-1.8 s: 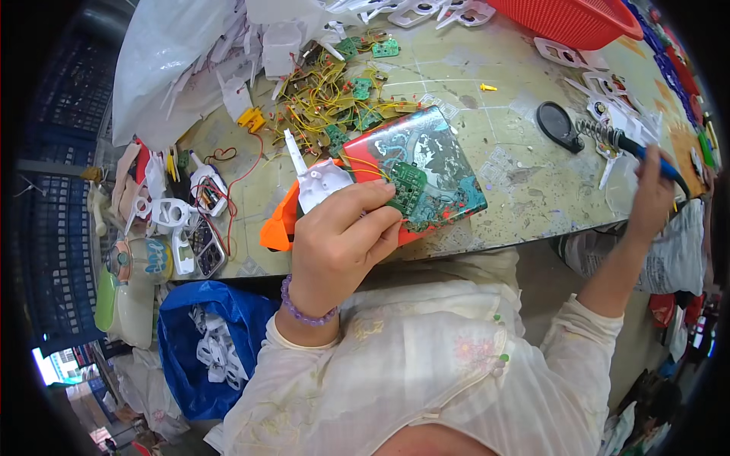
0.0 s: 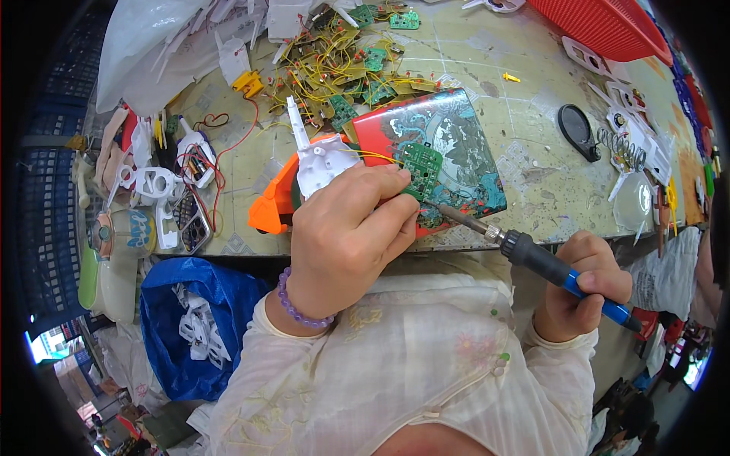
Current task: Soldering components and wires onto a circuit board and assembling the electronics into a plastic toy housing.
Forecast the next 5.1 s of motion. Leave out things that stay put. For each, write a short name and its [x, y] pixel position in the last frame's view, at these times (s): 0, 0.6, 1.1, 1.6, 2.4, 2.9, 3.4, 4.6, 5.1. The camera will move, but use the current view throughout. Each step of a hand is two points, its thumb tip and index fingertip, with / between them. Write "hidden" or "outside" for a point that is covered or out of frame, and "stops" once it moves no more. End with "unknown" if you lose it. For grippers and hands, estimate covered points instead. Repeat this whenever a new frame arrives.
blue and black soldering iron: [545, 264] [561, 247] [467, 128] [448, 123] [465, 126] [527, 288] [523, 285] stops
green circuit board with yellow wires: [420, 171] [418, 170] [425, 191] [414, 190] [411, 185] stops
left hand: [404, 213]/[405, 203] [404, 212]/[405, 201] [399, 232]/[404, 217] [380, 214]/[373, 203] [388, 214]/[386, 208] [389, 215]/[384, 209] [389, 216]/[387, 208] stops
right hand: [588, 315]/[583, 278] [611, 296]/[600, 270] [456, 204]/[461, 182] [431, 197]/[438, 163] [434, 188]/[445, 141] [581, 344]/[560, 304] [570, 332]/[549, 299] [580, 316]/[553, 290] [578, 313]/[549, 288]

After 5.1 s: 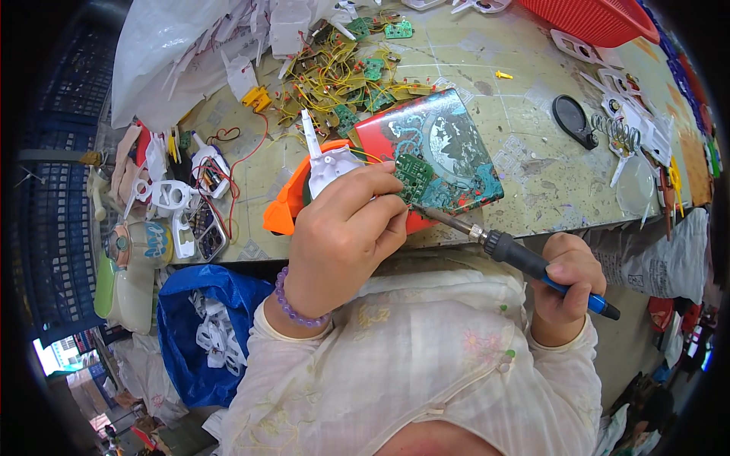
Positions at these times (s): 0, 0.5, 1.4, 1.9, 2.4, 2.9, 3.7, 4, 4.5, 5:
blue and black soldering iron: [525, 260] [543, 255] [638, 146] stops
green circuit board with yellow wires: [412, 179] [412, 179] [412, 178] [377, 177] [346, 210] [318, 191] [337, 208] [337, 222] [336, 228] [332, 211]
red plastic colander basket: [590, 18] [590, 18] [590, 18] [590, 18] [590, 18] [590, 18] [590, 18] [590, 18] [590, 18] outside
pile of white speaker housings: outside outside outside outside outside outside outside outside outside [460, 29]
left hand: [394, 210]/[395, 205] [396, 211]/[393, 205] [397, 195]/[392, 166] [382, 198]/[369, 154] [344, 236]/[344, 175] [342, 195]/[333, 160] [334, 208]/[329, 195] [342, 220]/[336, 204] [343, 219]/[337, 205] [340, 207]/[333, 199]
right hand: [582, 292]/[552, 270] [595, 294]/[570, 267] [637, 153]/[654, 156] [539, 202]/[554, 182] [402, 149]/[385, 126] [331, 187]/[308, 170] outside outside [394, 20]/[421, 6] outside

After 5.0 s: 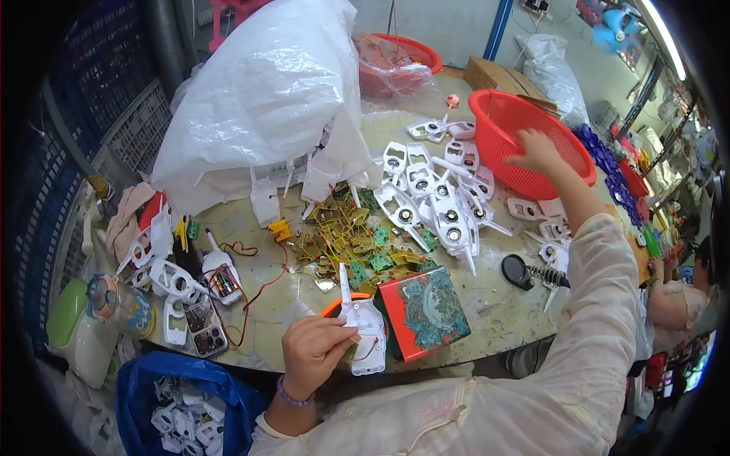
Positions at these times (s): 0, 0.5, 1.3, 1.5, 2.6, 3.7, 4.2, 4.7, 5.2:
green circuit board with yellow wires: [348, 341] [349, 344] [348, 346] [347, 345] [350, 341] [346, 354] [347, 354] [354, 353] [376, 341]
white toy housing front with speaker: [525, 209] [525, 209] [525, 209] [525, 209] [525, 209] [525, 209] [525, 208] [457, 304] [450, 339]
red plastic colander basket: [528, 146] [542, 92] [488, 97] [480, 105] [541, 128] [474, 117] [479, 131] stops
left hand: [354, 338]/[351, 332] [355, 338]/[352, 332] [356, 337]/[353, 331] [354, 337]/[352, 331] [352, 330]/[351, 323] [351, 347]/[348, 340] [349, 348]/[348, 340] [358, 346]/[357, 339] [374, 339]/[375, 332]
right hand: [510, 159]/[516, 139] [577, 107]/[575, 102] [535, 119]/[528, 113] [539, 131]/[530, 124] [607, 173]/[603, 159] [546, 167]/[545, 148] [524, 195]/[526, 196] [449, 284]/[457, 267] [453, 347]/[463, 331]

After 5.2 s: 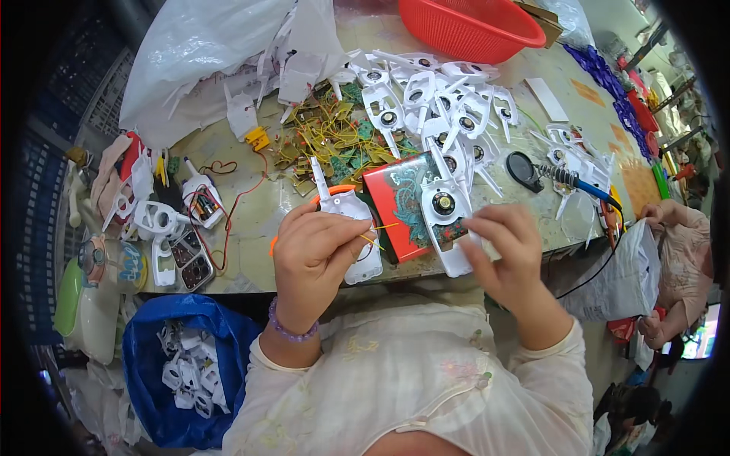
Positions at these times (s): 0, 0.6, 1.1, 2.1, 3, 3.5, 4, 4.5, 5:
blue and black soldering iron: [574, 181] [574, 181] [574, 181] [575, 183] [567, 256] [527, 247] [522, 240] [523, 237] [543, 230]
white toy housing front with speaker: [448, 222] [435, 187] [423, 174] [424, 185] stops
left hand: [360, 238]/[360, 228] [349, 228]/[350, 211] [382, 235]/[390, 219] [404, 219]/[400, 217] [410, 222]/[413, 215] stops
right hand: [456, 244]/[466, 224] [471, 198]/[454, 193] [422, 224]/[422, 209] [599, 193]/[605, 189] [630, 309]/[615, 274] [596, 299]/[578, 258] [593, 280]/[573, 249] [594, 267]/[572, 245] [616, 255]/[593, 236]

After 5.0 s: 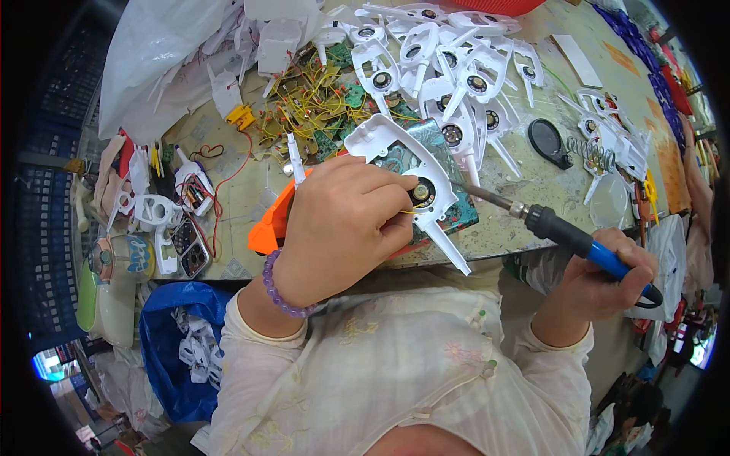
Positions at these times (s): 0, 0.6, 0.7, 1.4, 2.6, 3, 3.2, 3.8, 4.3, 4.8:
blue and black soldering iron: [563, 233] [569, 223] [569, 225] [567, 230] [534, 243] [533, 239] [544, 238] [649, 196] [610, 168] [610, 168]
left hand: [395, 215]/[394, 210] [370, 230]/[356, 178] [363, 250]/[339, 180] [376, 232]/[374, 224] [400, 225]/[398, 220] [400, 226]/[397, 223] [400, 225]/[395, 226] [393, 220]/[391, 222] [404, 221]/[394, 221] [350, 280]/[349, 267]
right hand: [647, 284]/[624, 249] [634, 266]/[612, 242] [633, 269]/[611, 243] [633, 273]/[609, 248] [624, 273]/[594, 254] [624, 260]/[600, 244] [639, 264]/[612, 247] [692, 225]/[680, 213] [493, 252]/[509, 239] [425, 283]/[396, 273]

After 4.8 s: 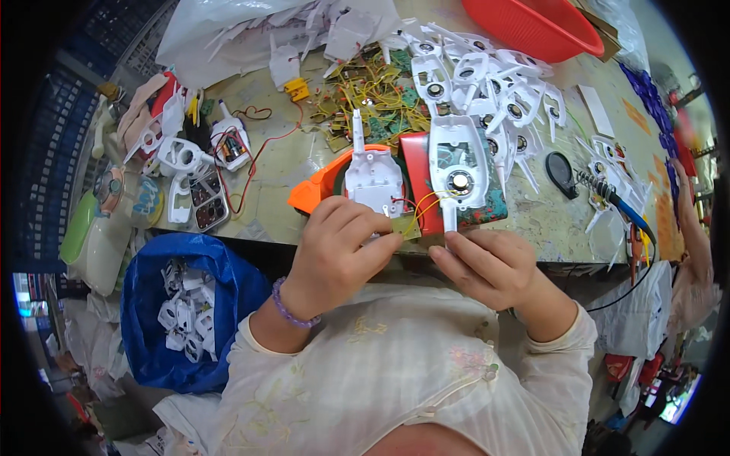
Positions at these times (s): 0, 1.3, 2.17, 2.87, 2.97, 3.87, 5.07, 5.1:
white toy housing back shell: [374, 182] [371, 202] hidden hidden hidden hidden hidden hidden
white toy housing front with speaker: [459, 165] [383, 185] hidden hidden hidden hidden hidden hidden
white toy housing back shell: [284, 66] [284, 66] [284, 66] [279, 53] [271, 54] [382, 185] [390, 229] [390, 229]
left hand: [387, 251]/[393, 235] [383, 210]/[358, 152] [177, 232]/[158, 197] [268, 42]/[269, 45] [249, 43]/[257, 42] [391, 188]/[388, 151] [402, 146]/[406, 137] [410, 160]/[416, 151]
right hand: [457, 263]/[439, 244] [341, 107]/[343, 95] [482, 250]/[487, 236] [487, 238]/[489, 235] [486, 238]/[489, 235] [400, 244]/[401, 218] [452, 216]/[475, 186] [447, 213]/[467, 180]

